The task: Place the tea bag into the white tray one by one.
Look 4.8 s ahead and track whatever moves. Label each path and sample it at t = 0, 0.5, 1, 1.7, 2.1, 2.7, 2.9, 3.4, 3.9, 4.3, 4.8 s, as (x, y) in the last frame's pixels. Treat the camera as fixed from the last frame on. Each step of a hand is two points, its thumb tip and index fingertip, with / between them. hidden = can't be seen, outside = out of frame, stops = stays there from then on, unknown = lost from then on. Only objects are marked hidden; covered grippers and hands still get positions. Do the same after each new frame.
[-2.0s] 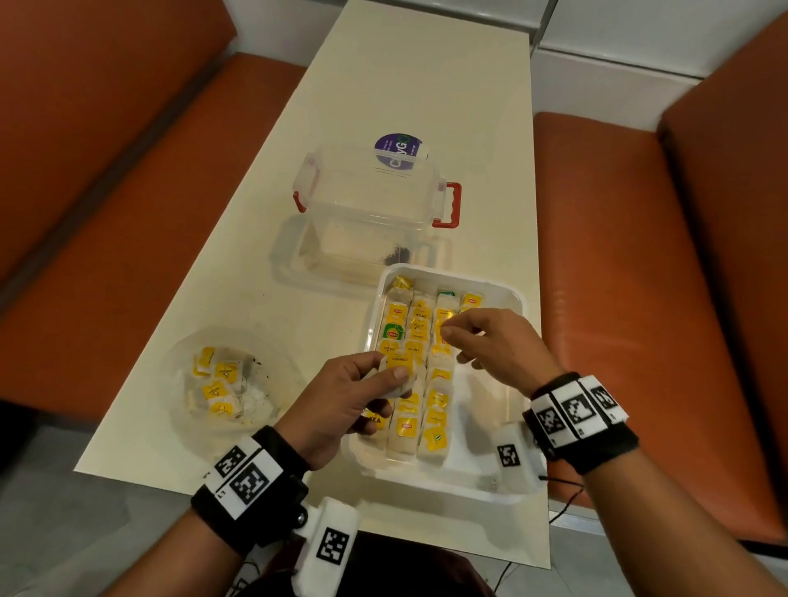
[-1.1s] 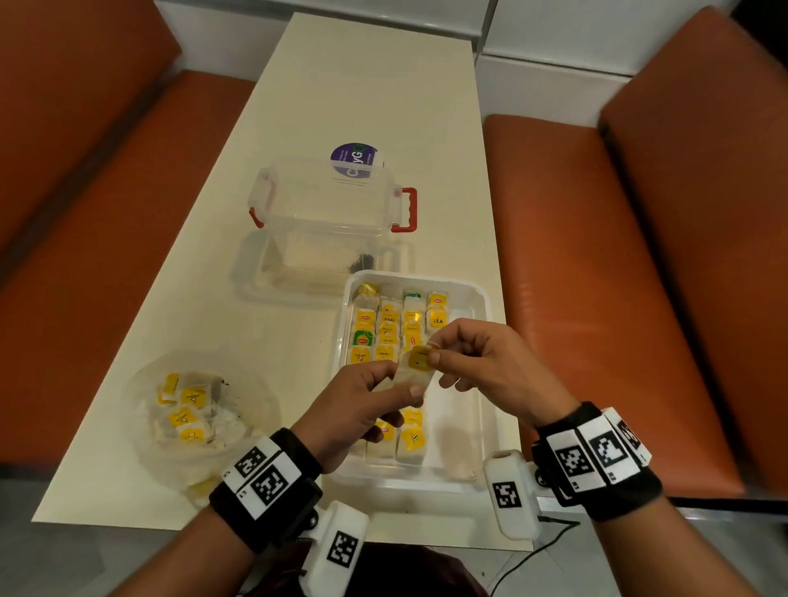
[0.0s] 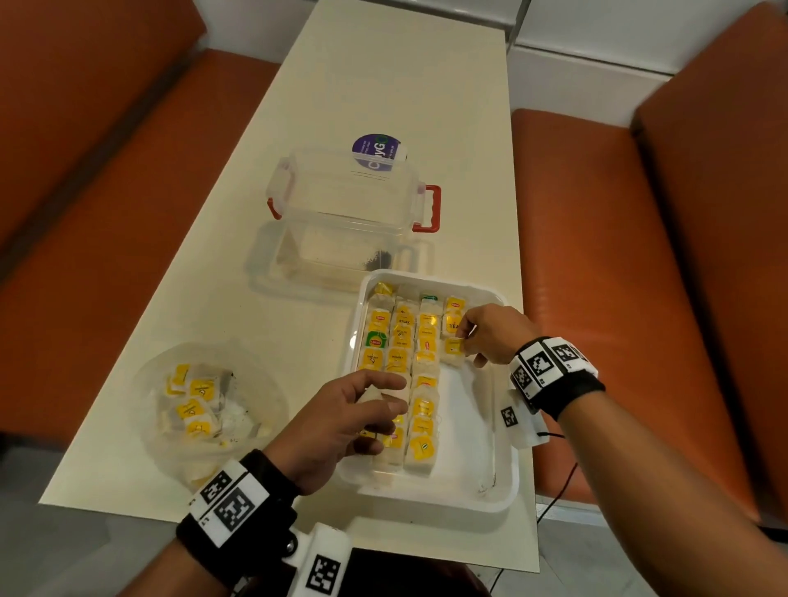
tea bag with yellow tag: (453, 351) (452, 341) (451, 340) (452, 336) stops
white tea bag: hidden (372, 391) (373, 388) (376, 380) (376, 376) (395, 388) (400, 385) (427, 382) (465, 350) (452, 355) (451, 352)
left hand: (405, 410)/(406, 388) (387, 399)/(408, 385) (383, 393)/(405, 376) (393, 390)/(396, 374) (377, 358)/(403, 360) (395, 373)/(407, 365) (397, 350)/(419, 370) (433, 394)/(427, 396) (404, 380)/(401, 374) (383, 383)/(383, 383) (375, 382)/(376, 383)
right hand: (464, 346)/(460, 342) (473, 338)/(463, 333) (474, 341)/(464, 329) (441, 333)/(453, 333) (410, 377)/(417, 371) (403, 384)/(411, 382) (416, 376)/(420, 374) (435, 371)/(435, 367) (471, 344)/(469, 343) (463, 350)/(458, 352) (461, 337)/(456, 339)

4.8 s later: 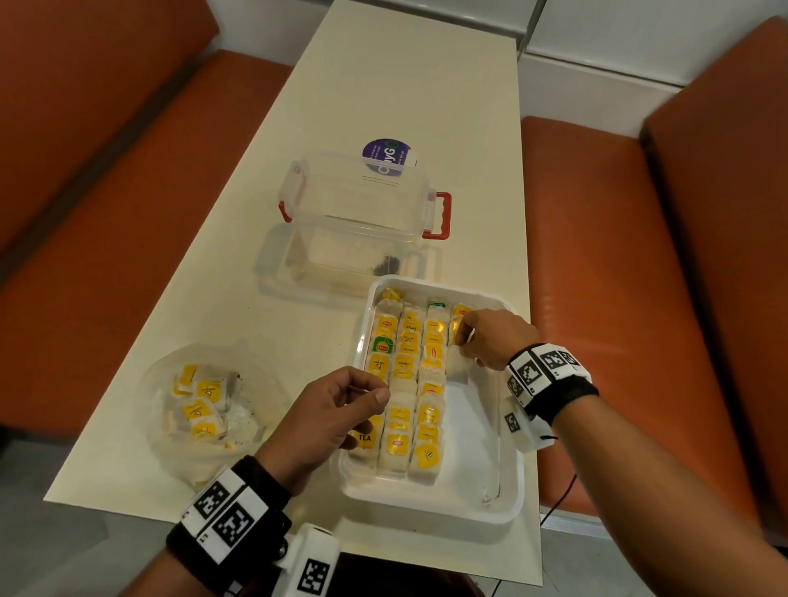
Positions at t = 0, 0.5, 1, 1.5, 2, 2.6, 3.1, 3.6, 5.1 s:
tea bag with yellow tag: hidden hidden hidden hidden hidden (242, 403) (238, 421) (234, 398) (463, 323)
clear plastic bag of tea bags: (214, 410) (214, 410) (214, 410) (214, 410) (233, 428) (231, 430) (228, 420) (214, 411) (214, 411)
left hand: (384, 389)/(384, 389) (372, 394)/(372, 397) (282, 402)/(298, 399) (235, 431)/(252, 418) (272, 454)/(287, 417) (245, 414)/(247, 394) (224, 406)/(247, 372) (242, 379)/(232, 378) (402, 375)/(411, 355)
right hand: (468, 345)/(463, 347) (469, 344)/(465, 345) (403, 375)/(409, 371) (262, 470)/(249, 433) (271, 450)/(277, 444) (283, 440)/(283, 435) (289, 425)/(291, 416) (269, 430)/(277, 391) (457, 325)/(451, 332)

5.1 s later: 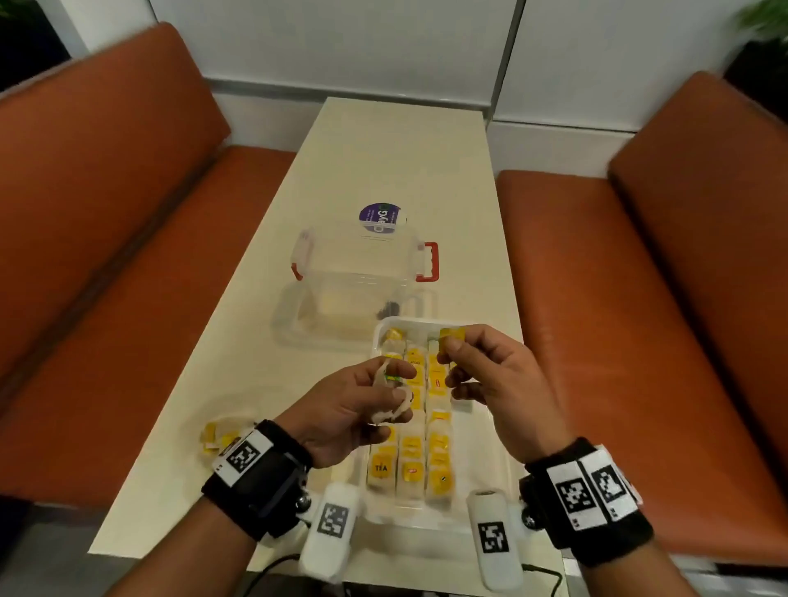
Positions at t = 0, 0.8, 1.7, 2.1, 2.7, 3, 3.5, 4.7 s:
tea bag with yellow tag: (451, 342) (473, 358) (459, 375) (466, 391) (468, 405) (480, 375) (462, 402) (459, 401)
tea bag with yellow tag: (392, 394) (416, 393) hidden hidden hidden hidden (396, 437) (399, 415)
left hand: (406, 393)/(412, 376) (432, 381)/(460, 389) (467, 393)/(466, 378) (465, 390)/(455, 402) (481, 413)/(470, 410) (433, 398)/(428, 401) (401, 434)/(409, 416) (403, 411)/(406, 388)
right hand: (446, 344)/(442, 351) (476, 356)/(464, 340) (462, 369)/(473, 370) (463, 382)/(477, 379) (471, 394)/(470, 387) (478, 372)/(482, 369) (466, 402)/(466, 396) (443, 384)/(438, 372)

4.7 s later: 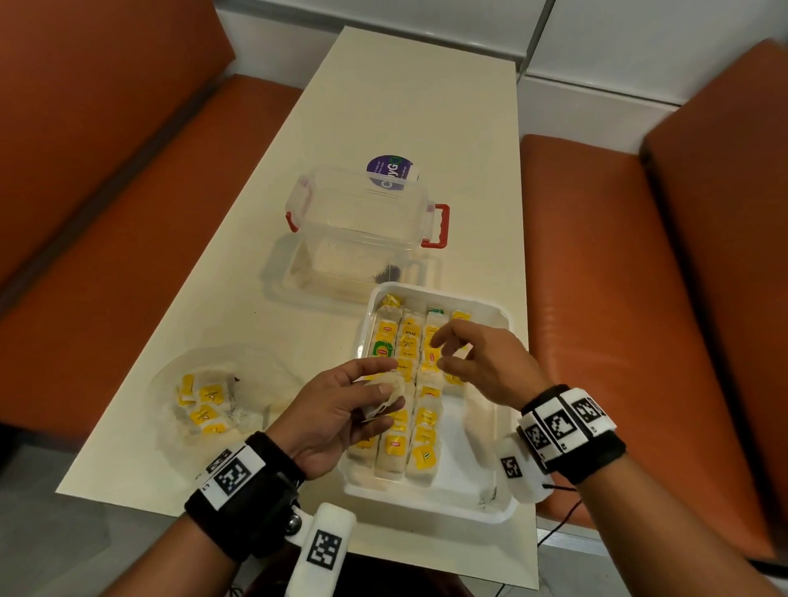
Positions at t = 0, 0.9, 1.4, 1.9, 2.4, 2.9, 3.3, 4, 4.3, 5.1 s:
tea bag with yellow tag: (387, 390) (421, 383) (434, 393) (463, 371) (454, 401) (454, 391) (455, 391) (446, 392) stops
clear plastic bag of tea bags: (222, 406) (222, 406) (222, 406) (222, 406) (222, 406) (222, 406) (222, 406) (222, 406) (225, 426) (223, 431)
left hand: (391, 387)/(397, 362) (393, 399)/(426, 365) (439, 409)/(437, 403) (424, 400)/(423, 388) (376, 407)/(373, 406) (368, 407)/(371, 405) (361, 400)/(362, 399) (248, 414)/(265, 396) (288, 427)/(297, 403) (231, 461)/(273, 440)
right hand: (438, 361)/(434, 348) (432, 369)/(430, 366) (446, 384)/(446, 378) (477, 364)/(477, 359) (460, 386)/(456, 385) (459, 376)/(460, 372) (459, 369)/(467, 369) (300, 448)/(284, 405) (295, 431)/(288, 415) (294, 397)/(293, 397)

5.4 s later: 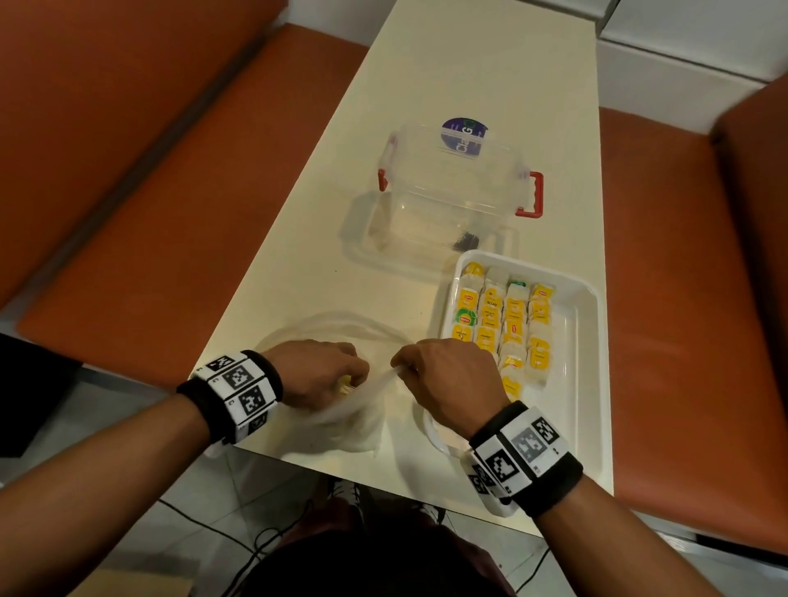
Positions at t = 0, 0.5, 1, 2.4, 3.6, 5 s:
tea bag with yellow tag: hidden (339, 372) (321, 337) (560, 355) (578, 377) (542, 374)
clear plastic bag of tea bags: (339, 382) (345, 383) (349, 375) (416, 376) stops
left hand: (338, 393)/(353, 389) (347, 370)/(358, 362) (322, 332)/(338, 330) (550, 372)/(579, 327) (586, 387)/(576, 375) (520, 390)/(527, 371)
right hand: (400, 360)/(393, 361) (406, 367)/(398, 365) (402, 361)/(395, 360) (575, 348)/(573, 352) (593, 369)/(591, 364) (553, 367)/(542, 364)

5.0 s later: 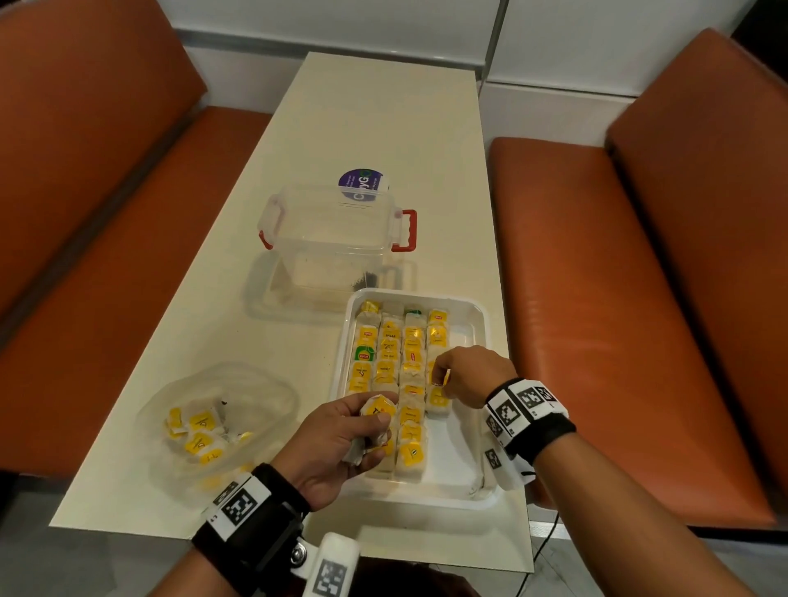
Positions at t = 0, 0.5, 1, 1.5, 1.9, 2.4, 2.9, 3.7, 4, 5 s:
tea bag with yellow tag: (378, 410) (381, 411) (380, 408) (405, 409) (419, 402) (437, 392) (444, 427) (438, 409) (437, 410) (440, 419)
white tea bag: hidden hidden hidden hidden hidden hidden (351, 446) (367, 428) (378, 428) (410, 407)
left hand: (392, 418)/(399, 399) (396, 416)/(391, 399) (399, 407)/(387, 394) (427, 412)/(412, 397) (424, 404)/(424, 401) (404, 401)/(417, 397) (377, 395)/(383, 406) (363, 434)/(377, 395) (377, 440)/(387, 395) (417, 425)/(410, 390)
right hand: (447, 387)/(435, 386) (449, 377)/(440, 379) (436, 371)/(436, 371) (413, 397)/(417, 400) (425, 386)/(431, 389) (443, 380)/(447, 378) (452, 413)/(447, 410) (446, 388)/(440, 389) (451, 385)/(442, 387) (421, 400)/(421, 398)

